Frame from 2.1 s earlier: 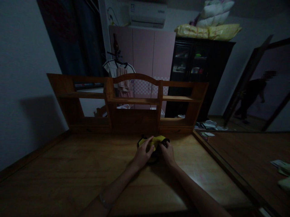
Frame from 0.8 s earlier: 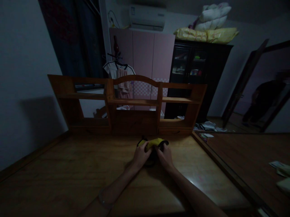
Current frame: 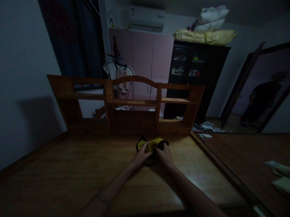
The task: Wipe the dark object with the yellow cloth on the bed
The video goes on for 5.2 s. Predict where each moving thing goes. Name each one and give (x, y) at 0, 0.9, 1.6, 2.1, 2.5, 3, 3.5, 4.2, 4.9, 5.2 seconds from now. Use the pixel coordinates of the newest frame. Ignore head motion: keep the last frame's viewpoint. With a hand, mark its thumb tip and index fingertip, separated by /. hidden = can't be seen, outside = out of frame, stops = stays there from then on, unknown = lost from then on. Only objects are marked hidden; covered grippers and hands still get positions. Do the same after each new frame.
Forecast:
yellow and grey cloth: (151, 146) (151, 145) (151, 145) (152, 145) (152, 146) (152, 145) (152, 146) (152, 146) (151, 144) (145, 159)
dark glossy object: (159, 148) (157, 148) (158, 147) (159, 148) (158, 150) (157, 149) (159, 149) (158, 149) (151, 148) (148, 148)
left hand: (152, 152)/(152, 142) (149, 149)/(151, 143) (150, 152)/(151, 143) (153, 154)/(152, 142) (150, 150)/(152, 145) (146, 150)/(149, 144) (149, 150)/(151, 144) (147, 150)/(149, 144) (147, 150)/(150, 141) (148, 146)/(149, 146)
right hand: (157, 147)/(158, 143) (152, 149)/(155, 145) (153, 146)/(156, 146) (156, 147)/(157, 145) (155, 150)/(155, 144) (152, 150)/(154, 148) stops

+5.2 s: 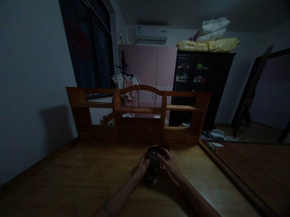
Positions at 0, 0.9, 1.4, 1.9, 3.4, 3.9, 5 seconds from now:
dark glossy object: (155, 157) (159, 156) (164, 156) (163, 157) (160, 158) stops
left hand: (154, 156)/(155, 155) (154, 154)/(152, 149) (153, 153)/(156, 150) (154, 154)/(155, 150) (153, 156)/(152, 149) (154, 155)/(154, 149) (154, 160)/(157, 153)
right hand: (158, 155)/(158, 149) (158, 162)/(159, 152) (163, 156)/(163, 147) (162, 159)/(162, 148) (160, 159)/(160, 150) (161, 159)/(160, 150) (160, 161)/(161, 151)

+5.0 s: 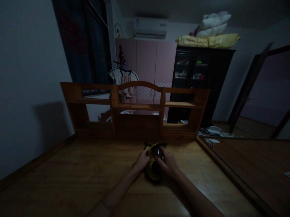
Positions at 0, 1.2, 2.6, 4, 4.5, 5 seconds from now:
yellow and grey cloth: (152, 165) (149, 165) (151, 158) (155, 163) stops
dark glossy object: (158, 156) (160, 155) (159, 157) (166, 154) stops
left hand: (152, 156)/(155, 149) (151, 152)/(153, 154) (152, 153)/(156, 148) (157, 158)/(159, 150) stops
right hand: (158, 157)/(159, 147) (158, 156)/(159, 146) (157, 157)/(157, 150) (168, 149)/(169, 141) (167, 150)/(170, 139) unknown

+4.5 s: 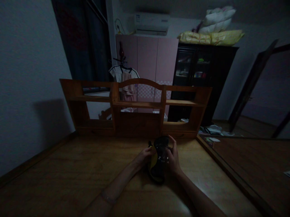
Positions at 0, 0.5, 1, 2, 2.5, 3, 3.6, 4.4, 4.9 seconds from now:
yellow and grey cloth: (155, 162) (156, 161) (156, 161) (156, 154) (156, 155) (156, 155) (156, 155) (157, 156) (158, 159)

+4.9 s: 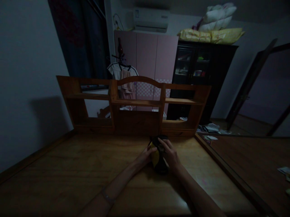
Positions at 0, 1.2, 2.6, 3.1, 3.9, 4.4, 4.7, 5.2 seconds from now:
yellow and grey cloth: (157, 157) (158, 156) (153, 146) (150, 145) (153, 148) (154, 148) (153, 149) (152, 149)
left hand: (156, 149)/(158, 146) (156, 150)/(156, 144) (151, 152)/(153, 152) (151, 154)/(152, 155) (151, 153)/(156, 144) (152, 150)/(155, 143) (152, 146)/(152, 141) (152, 143)/(152, 140)
right hand: (162, 148)/(159, 140) (162, 148)/(158, 144) (161, 150)/(160, 147) (159, 153)/(158, 150) (161, 153)/(159, 150) (159, 149)/(158, 144) (157, 147)/(157, 145) (157, 146)/(159, 141)

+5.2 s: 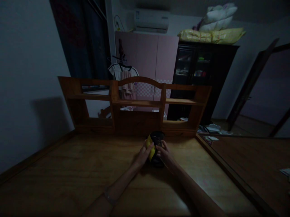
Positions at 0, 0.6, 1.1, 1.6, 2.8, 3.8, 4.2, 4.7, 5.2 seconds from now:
left hand: (152, 144)/(152, 140) (148, 148)/(151, 142) (147, 150)/(153, 145) (151, 144)/(155, 151) (152, 144)/(153, 146) (152, 144)/(154, 147) (149, 149)/(151, 146) (149, 144)/(151, 146) (149, 150)/(151, 145)
right hand: (157, 146)/(159, 141) (155, 150)/(155, 143) (154, 153)/(154, 148) (157, 149)/(160, 140) (154, 156)/(159, 139) (154, 155)/(159, 139) (153, 160)/(155, 140) (154, 156)/(157, 139) (151, 161)/(155, 140)

